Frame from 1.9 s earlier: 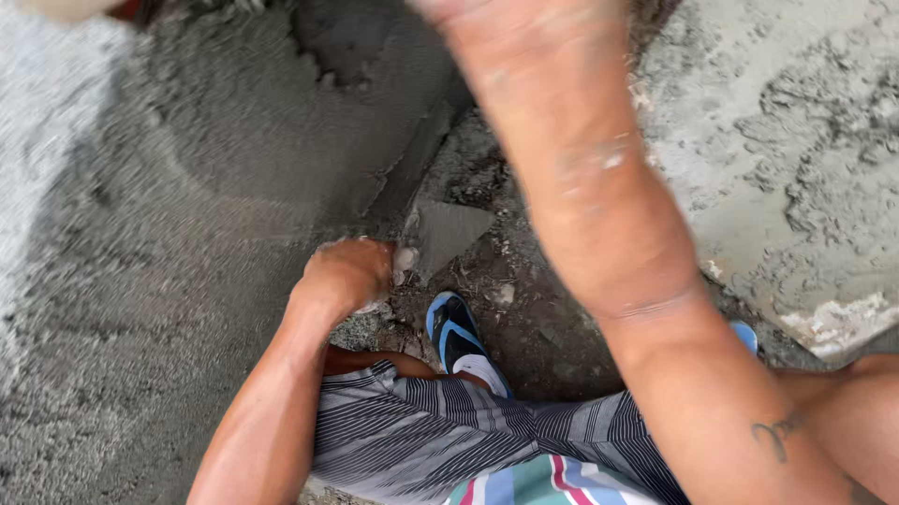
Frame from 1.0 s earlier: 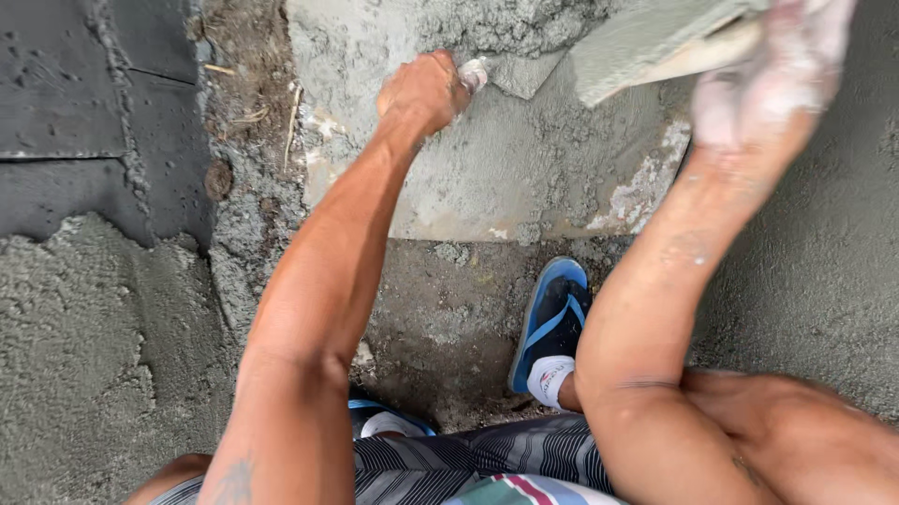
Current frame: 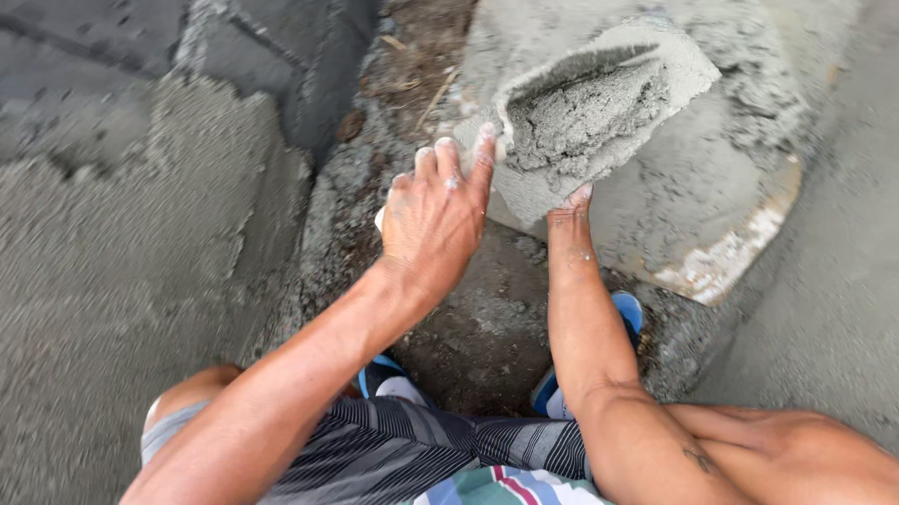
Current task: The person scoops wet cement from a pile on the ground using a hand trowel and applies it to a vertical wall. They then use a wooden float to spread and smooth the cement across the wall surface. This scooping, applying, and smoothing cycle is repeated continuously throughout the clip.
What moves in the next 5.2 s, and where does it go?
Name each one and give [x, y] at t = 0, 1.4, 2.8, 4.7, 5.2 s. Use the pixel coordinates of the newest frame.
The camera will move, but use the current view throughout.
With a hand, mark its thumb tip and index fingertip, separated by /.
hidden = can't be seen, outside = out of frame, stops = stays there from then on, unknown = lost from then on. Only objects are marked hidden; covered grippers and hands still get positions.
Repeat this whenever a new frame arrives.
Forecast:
pointed hand trowel: [562, 77] [267, 324] [305, 301] [689, 236] [807, 141]
wooden-handled plastering float: [607, 123] outside outside hidden hidden
left hand: [456, 191]/[473, 122] [235, 363]/[240, 350] [259, 354]/[267, 338] [621, 276]/[611, 256] [803, 196]/[793, 201]
right hand: [578, 140]/[560, 118] outside outside unknown

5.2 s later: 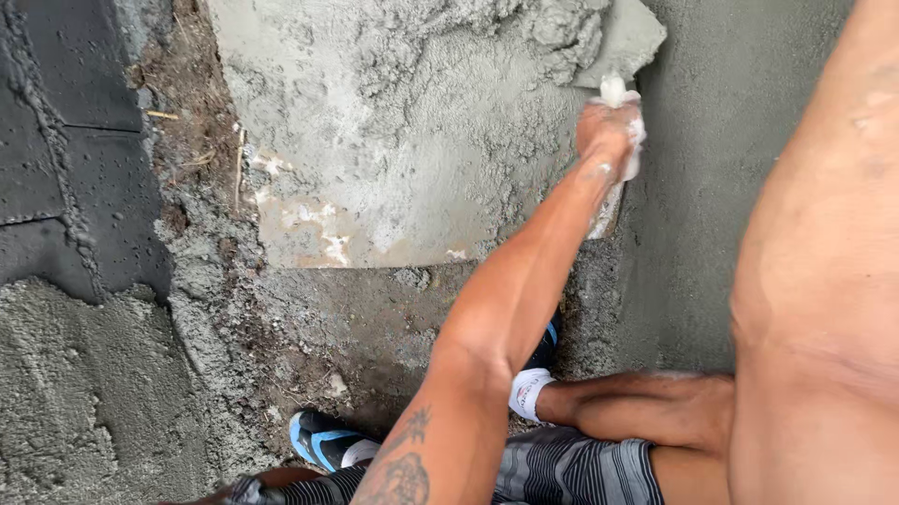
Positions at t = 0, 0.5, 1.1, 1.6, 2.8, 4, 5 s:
pointed hand trowel: [618, 45] [473, 102] [411, 116] [247, 234] [194, 340] [278, 402] [271, 401]
wooden-handled plastering float: hidden [579, 39] [497, 120] [357, 221] [232, 317] [76, 345] [216, 273]
left hand: [636, 104]/[630, 109] [446, 171]/[436, 144] [343, 234]/[355, 170] [199, 381]/[176, 327] [209, 441]/[174, 437] [313, 476]/[296, 468] [303, 489]/[296, 475]

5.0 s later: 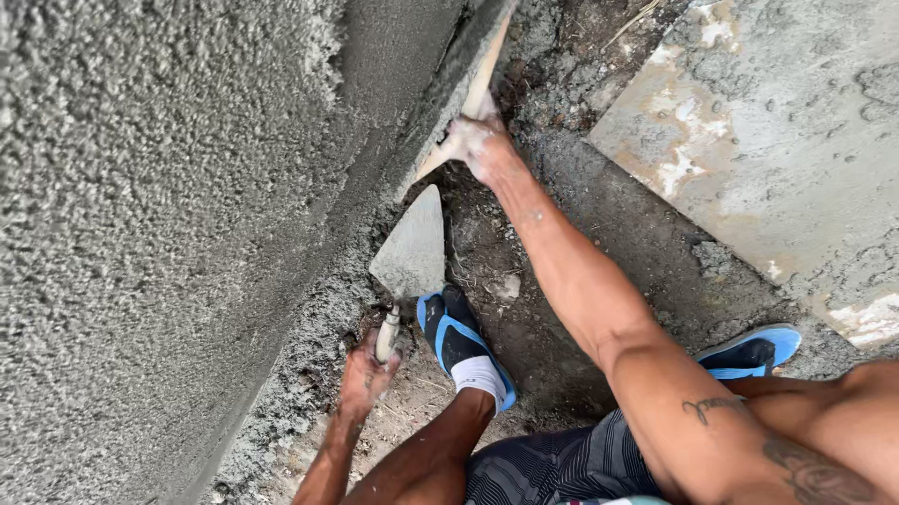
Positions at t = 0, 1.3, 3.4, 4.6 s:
pointed hand trowel: [410, 255] [467, 266] [568, 243] [873, 275]
wooden-handled plastering float: [461, 95] hidden hidden outside
left hand: [397, 356]/[392, 338] [429, 347]/[421, 322] [461, 322]/[461, 295] [640, 295]/[669, 270]

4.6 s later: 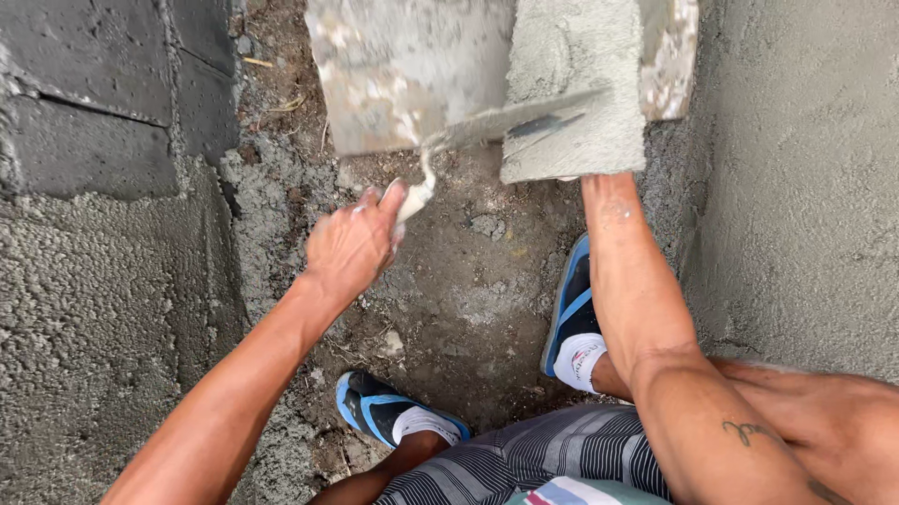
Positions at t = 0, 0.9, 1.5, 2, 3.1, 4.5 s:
pointed hand trowel: [492, 126] outside [436, 18] outside outside [137, 126]
wooden-handled plastering float: [576, 84] outside outside outside outside [364, 34]
left hand: [397, 226]/[391, 194] [380, 47]/outside [390, 169]/[381, 132] [480, 75]/[477, 65] outside [246, 350]/[159, 276]
right hand: [585, 66]/[583, 62] [614, 110]/[593, 107] outside outside outside [369, 45]/outside

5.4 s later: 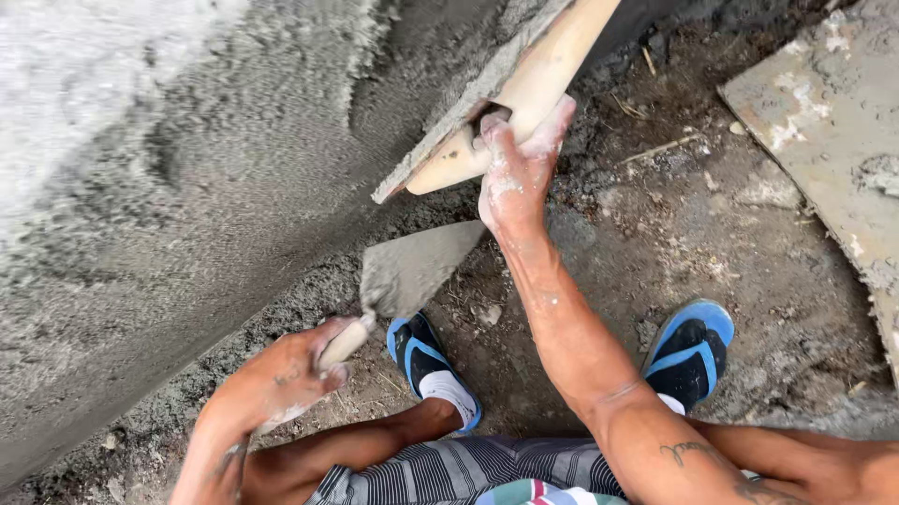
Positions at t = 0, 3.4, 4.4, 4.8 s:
pointed hand trowel: [407, 271] [422, 246] [438, 240] [406, 275]
wooden-handled plastering float: [499, 95] [606, 48] [653, 10] [396, 184]
left hand: [345, 377]/[353, 321] [368, 304]/[381, 274] [378, 296]/[393, 270] [372, 314]/[371, 303]
right hand: [491, 129]/[555, 87] [701, 78]/[690, 7] outside [394, 210]/[392, 198]

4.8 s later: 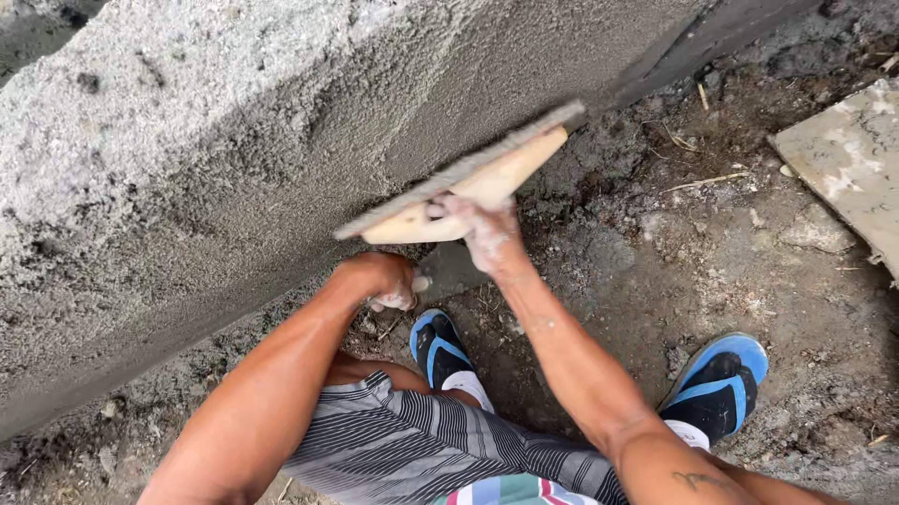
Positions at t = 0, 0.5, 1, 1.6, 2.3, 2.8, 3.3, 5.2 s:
pointed hand trowel: [447, 269] [467, 251] [567, 223] outside outside outside [515, 146] [462, 223]
wooden-handled plastering float: [464, 175] [447, 86] [819, 275] outside outside outside [695, 151] [696, 123]
left hand: [410, 303]/[408, 292] [419, 297]/[419, 280] [485, 265]/[500, 228] [858, 204]/[847, 179] outside [865, 202]/outside [458, 344]/[443, 267] [404, 362]/[382, 302]
right hand: [458, 201]/[456, 189] [602, 37]/[568, 23] outside outside outside outside [698, 131]/[652, 126] [724, 111]/[712, 98]

